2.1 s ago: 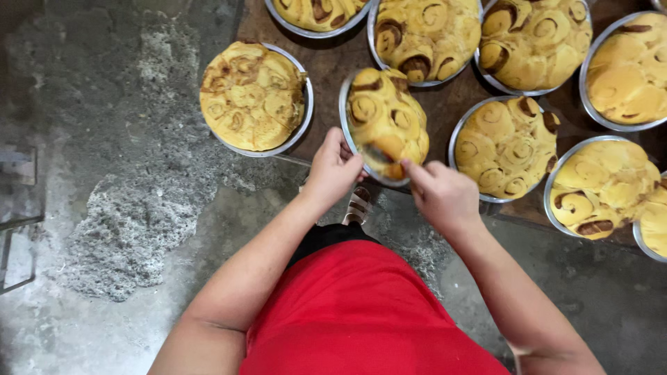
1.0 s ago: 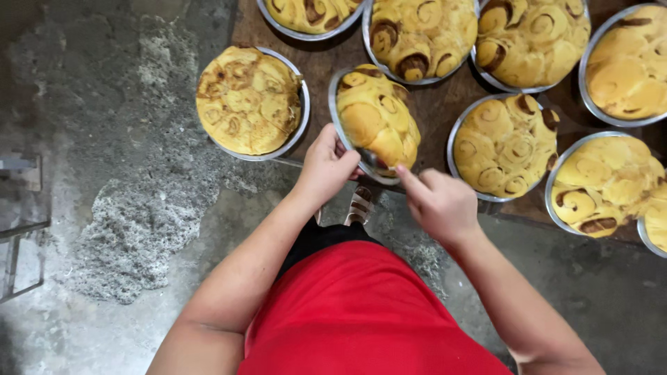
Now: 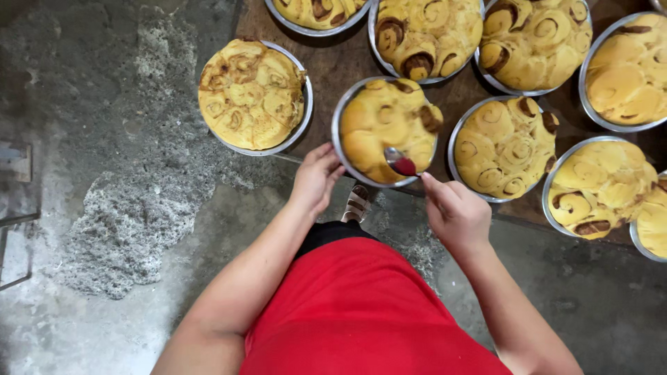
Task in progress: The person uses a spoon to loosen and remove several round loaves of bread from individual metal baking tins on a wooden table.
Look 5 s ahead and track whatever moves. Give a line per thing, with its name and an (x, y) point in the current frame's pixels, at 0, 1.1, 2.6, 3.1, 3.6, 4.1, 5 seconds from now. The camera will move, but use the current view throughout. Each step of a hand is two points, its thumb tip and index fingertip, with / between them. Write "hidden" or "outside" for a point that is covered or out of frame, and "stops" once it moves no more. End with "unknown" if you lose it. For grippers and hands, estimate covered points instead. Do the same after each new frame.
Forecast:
metal spoon: (406, 167) (389, 175) (394, 187) (371, 170) (398, 134) (421, 104) (412, 132)
round swirled bread loaf: (390, 129) (388, 129) (369, 129) (378, 126) (423, 120) (348, 127) (316, 120)
round metal baking tin: (384, 132) (379, 132) (363, 131) (368, 127) (354, 149) (343, 133) (315, 123)
left hand: (333, 155)/(333, 142) (365, 161)/(360, 154) (315, 148)/(314, 138) (353, 180)/(352, 166) (336, 180)/(338, 172) (312, 173)/(313, 163) (249, 60)/(244, 57)
right hand: (429, 191)/(424, 175) (412, 197)/(404, 178) (424, 198)/(412, 188) (368, 196)/(401, 115) (467, 125)/(444, 105) (416, 119)/(395, 111) (409, 147)/(416, 142)

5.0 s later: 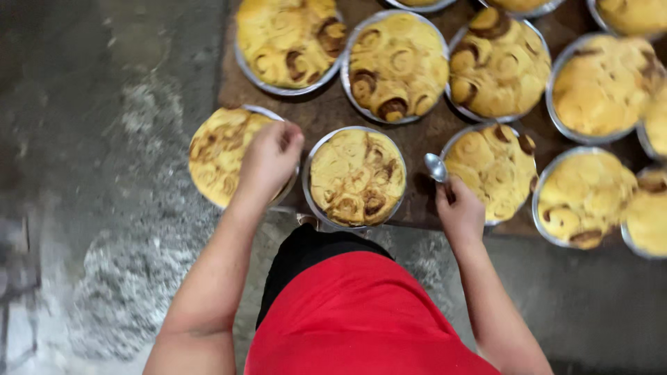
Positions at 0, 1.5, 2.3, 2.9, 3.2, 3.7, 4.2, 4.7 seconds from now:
metal spoon: (439, 173) (498, 211) (461, 244) (469, 240) (467, 238) (479, 227) (468, 223) (468, 210)
round swirled bread loaf: (492, 171) (459, 190) (458, 206) (474, 197) (465, 199) (469, 186) (464, 184) (476, 168)
round metal baking tin: (487, 174) (447, 191) (445, 205) (460, 195) (453, 195) (456, 185) (453, 182) (465, 166)
left hand: (300, 136)/(295, 132) (452, 218)/(449, 208) (454, 228)/(442, 227) (460, 237)/(452, 220) (450, 234)/(444, 227) (463, 213)/(457, 202) (452, 208)/(447, 199) (462, 211)/(452, 199)
right hand: (438, 187)/(443, 181) (509, 235)/(509, 225) (468, 263)/(469, 258) (471, 252)/(473, 248) (474, 250)/(476, 247) (482, 242)/(486, 234) (472, 236)/(474, 231) (470, 222)/(473, 216)

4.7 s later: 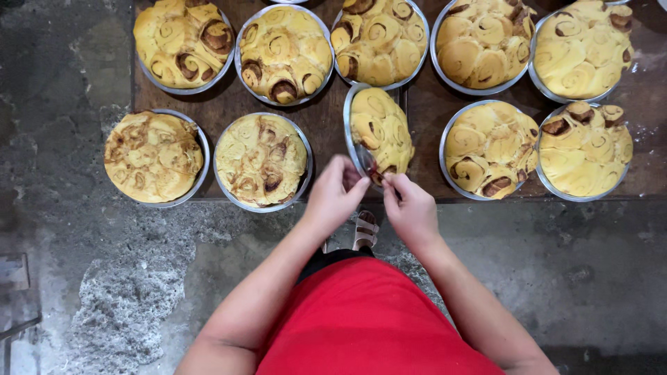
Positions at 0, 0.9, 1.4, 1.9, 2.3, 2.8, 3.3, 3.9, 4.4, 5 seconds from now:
metal spoon: (376, 174) (378, 181) (374, 181) (371, 189) (368, 183) (371, 183) (368, 199) (381, 197) (380, 211) (396, 201)
round swirled bread loaf: (380, 133) (386, 154) (383, 154) (373, 154) (367, 142) (370, 153) (374, 157) (376, 155) (376, 164) (366, 164)
round metal baking tin: (372, 135) (377, 155) (374, 155) (366, 156) (360, 143) (364, 156) (367, 158) (369, 158) (369, 167) (359, 167)
left hand: (366, 176)/(354, 166) (361, 168)/(350, 164) (370, 187)/(361, 183) (356, 174)/(347, 177) (357, 177)/(346, 176) (348, 172)/(338, 168) (354, 188)/(343, 186) (357, 178)/(348, 176) (351, 183)/(343, 178) (335, 181)/(329, 176)
right hand: (385, 185)/(388, 180) (393, 202)/(392, 190) (386, 199)/(388, 190) (388, 208)/(386, 196) (377, 195)/(376, 188) (391, 203)/(388, 194) (380, 215)/(379, 204) (396, 215)/(393, 202) (397, 226)/(392, 212) (404, 209)/(409, 190)

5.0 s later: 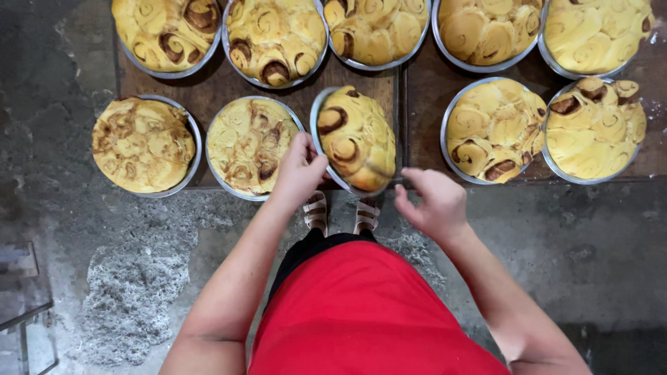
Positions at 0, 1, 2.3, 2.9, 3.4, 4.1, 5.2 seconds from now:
metal spoon: (388, 177) hidden (420, 136) (462, 130) (426, 182) (442, 171) (460, 150)
round swirled bread loaf: (356, 138) (356, 130) (325, 136) stops
round metal baking tin: (350, 141) (353, 137) (324, 139) stops
swirled loaf in metal tin: (168, 31) (168, 31) (105, 53) (381, 130) (499, 189) (516, 179) (504, 200)
swirled loaf in metal tin: (494, 130) (494, 130) (494, 130) (494, 130) (494, 130) (494, 130) (514, 137)
left hand: (325, 156)/(318, 151) (321, 165)/(314, 163) (123, 100)/(120, 95) (282, 157)/(284, 144) (417, 169)/(399, 169) (419, 167)/(407, 164) (401, 179)/(394, 170)
right hand: (395, 185)/(401, 166) (416, 124)/(398, 122) (415, 153)/(416, 145) (460, 147)/(468, 135) (446, 205)/(445, 200) (453, 203)/(452, 202) (468, 168)/(494, 139)

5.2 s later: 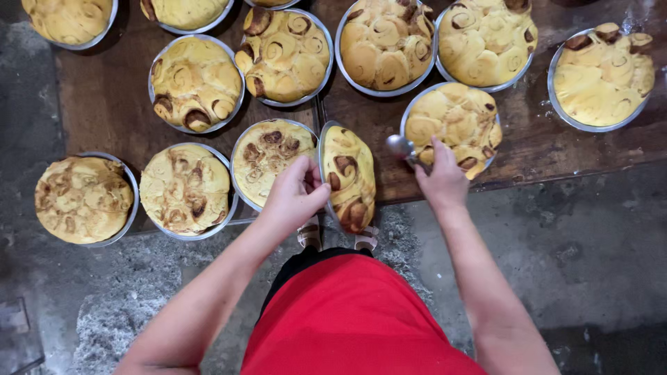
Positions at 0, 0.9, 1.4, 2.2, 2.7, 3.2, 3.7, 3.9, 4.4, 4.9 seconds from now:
metal spoon: (406, 152) (376, 177) (371, 182) (373, 183) (376, 156) (373, 146) (383, 155) (382, 156) (369, 168) (367, 182)
swirled loaf in metal tin: (347, 178) (360, 172) (356, 172) (358, 158) (361, 141) (364, 135) (368, 135) (367, 135) (356, 150) (354, 158)
swirled loaf in metal tin: (451, 130) (475, 127) stops
left hand: (329, 185)/(321, 177) (356, 176)/(345, 178) (355, 172)/(344, 178) (360, 157)/(345, 159) (359, 129)/(344, 135) (362, 137)/(349, 140) (366, 138)/(350, 142) (370, 135)/(355, 144) (357, 160)/(341, 165) (356, 171)/(343, 180)
right hand: (420, 168)/(433, 135) (392, 195)/(397, 199) (387, 199)/(393, 201) (388, 198)/(392, 202) (391, 172)/(398, 179) (389, 166)/(397, 173) (394, 175)/(401, 181) (396, 175)/(401, 180) (386, 188)/(391, 191) (380, 203)/(385, 205)

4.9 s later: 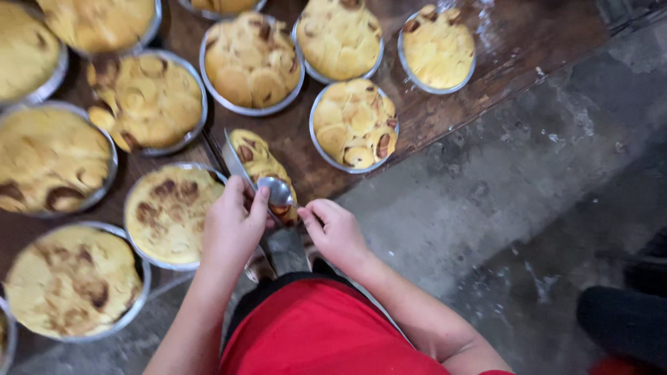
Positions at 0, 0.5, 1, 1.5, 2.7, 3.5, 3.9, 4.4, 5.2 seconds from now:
metal spoon: (281, 196) (299, 195) (305, 202) (306, 201) (303, 196) (307, 189) (304, 195) (306, 185) (304, 200)
swirled loaf in metal tin: (261, 175) (265, 169) (280, 175) (284, 171) (294, 167) (292, 160) (294, 155) (291, 160) (299, 160)
left hand: (267, 188)/(255, 201) (279, 190)/(265, 193) (281, 187)/(270, 198) (280, 171)/(269, 182) (290, 177)/(275, 167) (295, 174)/(279, 173) (291, 164)/(278, 167) (291, 163)/(277, 166) (294, 166)/(273, 162)
right hand: (301, 213)/(306, 213) (320, 215)/(327, 217) (323, 215)/(329, 216) (327, 215)/(332, 217) (314, 203)/(322, 205) (322, 195)/(331, 198) (316, 202)/(325, 206) (324, 198)/(333, 206) (316, 207)/(325, 211)

